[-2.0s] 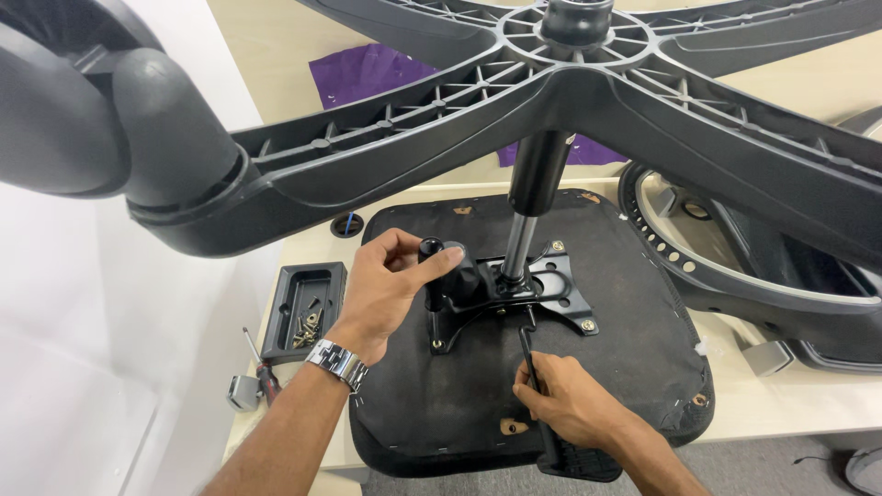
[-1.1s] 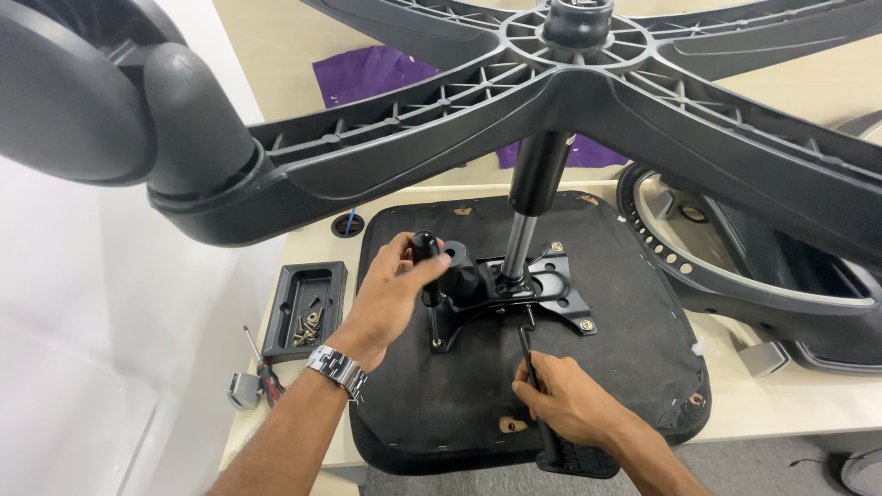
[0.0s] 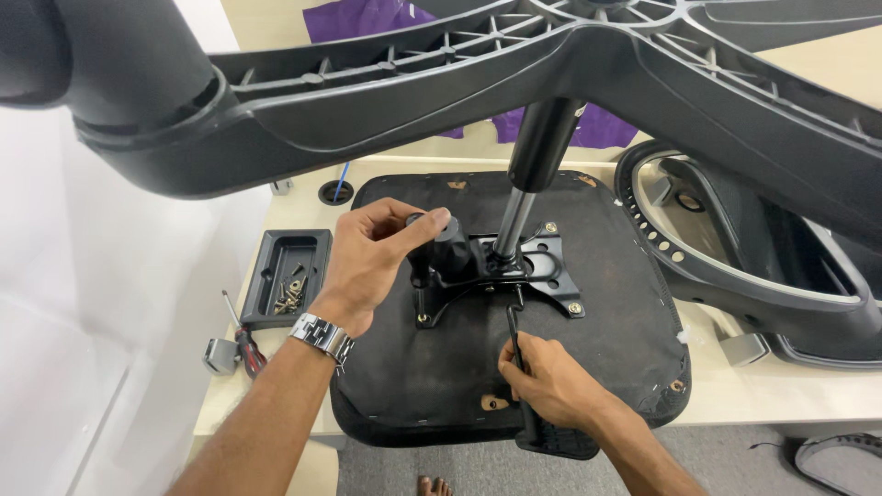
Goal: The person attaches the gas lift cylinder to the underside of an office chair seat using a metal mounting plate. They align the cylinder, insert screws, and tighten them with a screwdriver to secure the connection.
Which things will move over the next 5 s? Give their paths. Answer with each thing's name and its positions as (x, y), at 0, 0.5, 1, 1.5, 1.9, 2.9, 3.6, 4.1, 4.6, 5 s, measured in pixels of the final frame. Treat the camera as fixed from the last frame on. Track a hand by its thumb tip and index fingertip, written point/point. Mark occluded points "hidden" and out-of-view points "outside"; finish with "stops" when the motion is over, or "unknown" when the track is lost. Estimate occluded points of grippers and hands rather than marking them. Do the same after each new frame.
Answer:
black-handled screwdriver: (419, 265) (416, 279) (421, 250) (407, 276) (412, 277) (458, 270) (443, 267) (430, 284) (433, 270) (421, 275)
left hand: (442, 220)/(432, 234) (430, 203)/(442, 252) (452, 233)/(415, 237) (405, 222)/(435, 241) (434, 228)/(413, 241) (418, 318)/(379, 296) unknown
right hand: (502, 362)/(509, 371) (502, 361)/(509, 374) (502, 361)/(510, 374) (499, 361)/(509, 371) (502, 359)/(510, 371) (473, 259)/(461, 240) (448, 250)/(433, 224) (408, 248)/(432, 252) (434, 274)/(426, 267) (404, 271)/(417, 252)

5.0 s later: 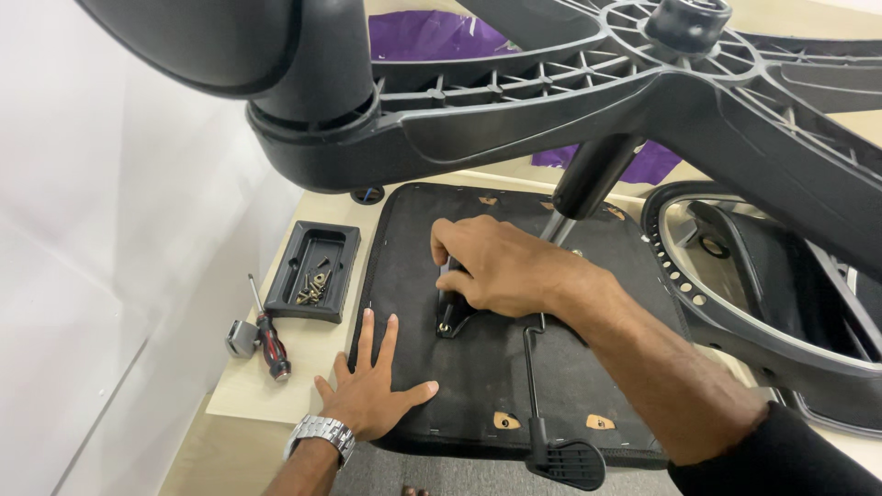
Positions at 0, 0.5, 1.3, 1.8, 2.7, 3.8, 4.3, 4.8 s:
black-handled screwdriver: (452, 287) (444, 271) (437, 263) (447, 275) (462, 295) (453, 271) (463, 270) (470, 267)
right hand: (437, 280)/(450, 263) (411, 275)/(441, 280) (404, 267)/(421, 277) (396, 224)/(419, 250) (442, 257)/(480, 267) (440, 292)/(442, 268) (439, 262)/(461, 260) (460, 282)/(475, 248)

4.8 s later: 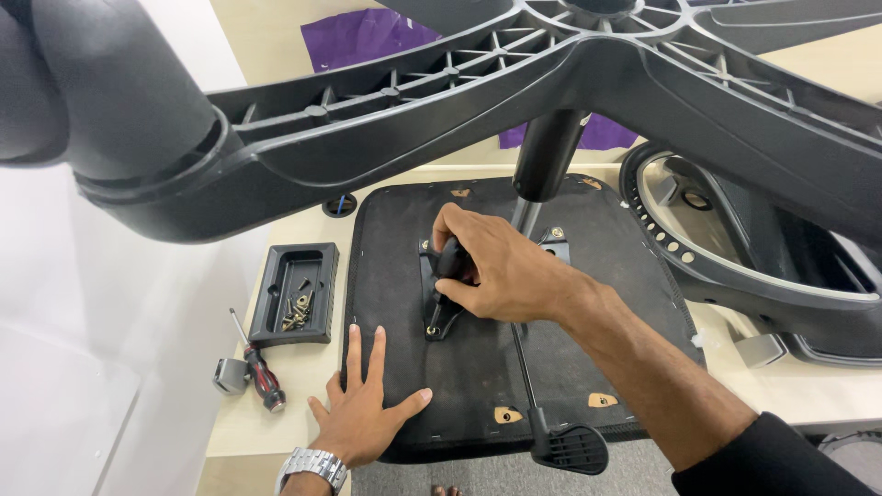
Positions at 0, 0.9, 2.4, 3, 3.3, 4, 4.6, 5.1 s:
black-handled screwdriver: (446, 271) (444, 271) (504, 274) (532, 312) (534, 317) (527, 335) (473, 365) (466, 360)
brass screw: (431, 331) (431, 331) (430, 315) (419, 334) (415, 343) (407, 363) (421, 371) (431, 380)
left hand: (428, 396)/(378, 333) (425, 397)/(374, 333) (430, 328)/(424, 328) (419, 341)/(414, 344) (400, 333)/(392, 324) (403, 358)/(402, 355) (408, 346)/(404, 393) (420, 375)/(439, 399)
right hand: (439, 288)/(448, 252) (429, 289)/(433, 265) (493, 285)/(498, 263) (533, 308)/(543, 297) (529, 311)/(550, 309) (548, 320)/(551, 333) (446, 407)/(459, 404) (437, 388)/(440, 395)

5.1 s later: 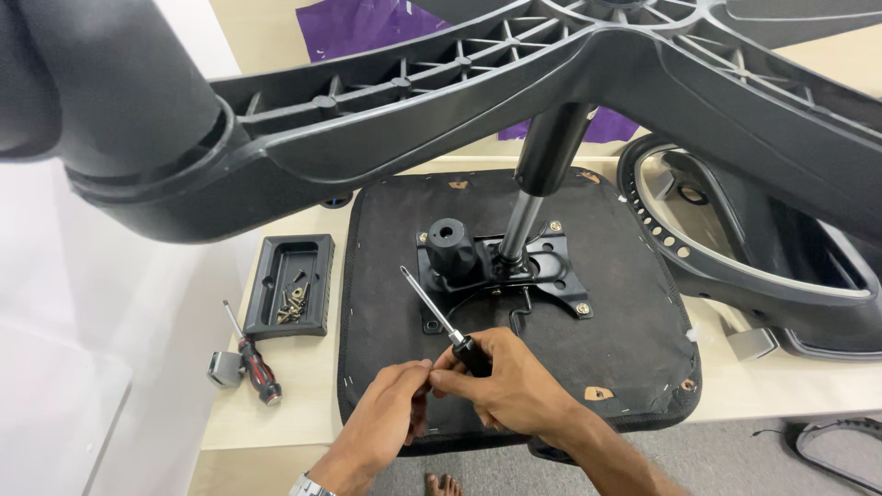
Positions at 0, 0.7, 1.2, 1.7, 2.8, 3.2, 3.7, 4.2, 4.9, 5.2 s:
black-handled screwdriver: (464, 347) (478, 335) (494, 333) (498, 334) (503, 330) (504, 330) (507, 327) (558, 328) (637, 296) (634, 288)
brass screw: (430, 366) (441, 353) (361, 346) (301, 287) hidden hidden hidden hidden hidden hidden
left hand: (417, 363)/(436, 386) (438, 357)/(439, 360) (356, 356)/(363, 348) (293, 299)/(291, 296) (319, 302)/(310, 299) (376, 343)/(365, 325) (428, 398)/(384, 321) stops
right hand: (435, 375)/(438, 382) (452, 343)/(454, 364) (470, 355)/(479, 364) (475, 354)/(485, 361) (476, 343)/(481, 351) (476, 343)/(481, 352) (479, 341)/(480, 350) (558, 353)/(561, 329) (652, 304)/(659, 290) (649, 297)/(654, 282)

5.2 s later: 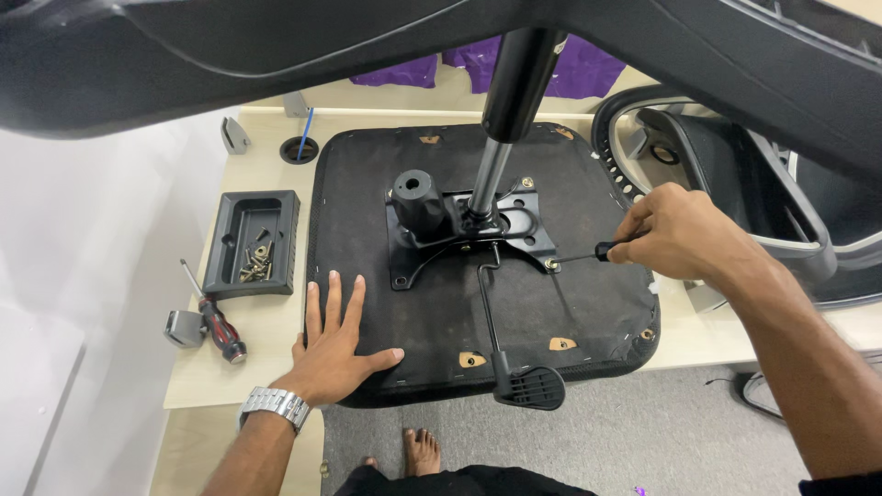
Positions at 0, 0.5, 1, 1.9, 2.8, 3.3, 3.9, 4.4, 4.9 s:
black-handled screwdriver: (606, 251) (596, 247) (599, 246) (587, 238) (574, 236) (585, 230) (585, 223) (591, 222) (583, 219)
right hand: (620, 258)/(626, 245) (609, 253)/(613, 242) (612, 253)/(616, 241) (590, 241)/(617, 233) (580, 229)/(608, 221) (562, 210)/(605, 222) (580, 242)/(581, 216) (600, 228)/(582, 226) (565, 181)/(603, 184)

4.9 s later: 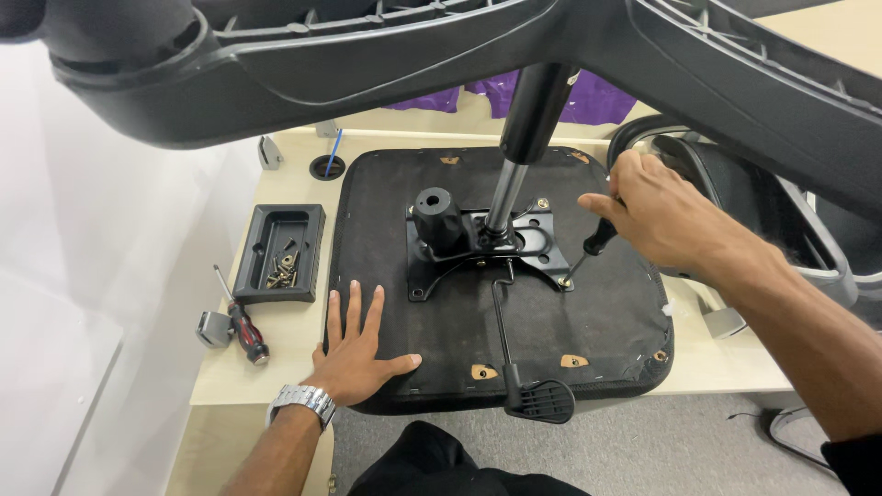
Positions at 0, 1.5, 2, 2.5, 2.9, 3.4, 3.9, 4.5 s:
black-handled screwdriver: (598, 238) (627, 251) (604, 245) (600, 245) (614, 244) (619, 238) (610, 230) (591, 241)
right hand: (581, 200)/(619, 205) (629, 256)/(633, 243) (607, 219)/(609, 197) (606, 199)/(600, 194) (613, 204)/(629, 215) (621, 250)/(613, 233) (607, 220)/(617, 206) (587, 183)/(572, 197)

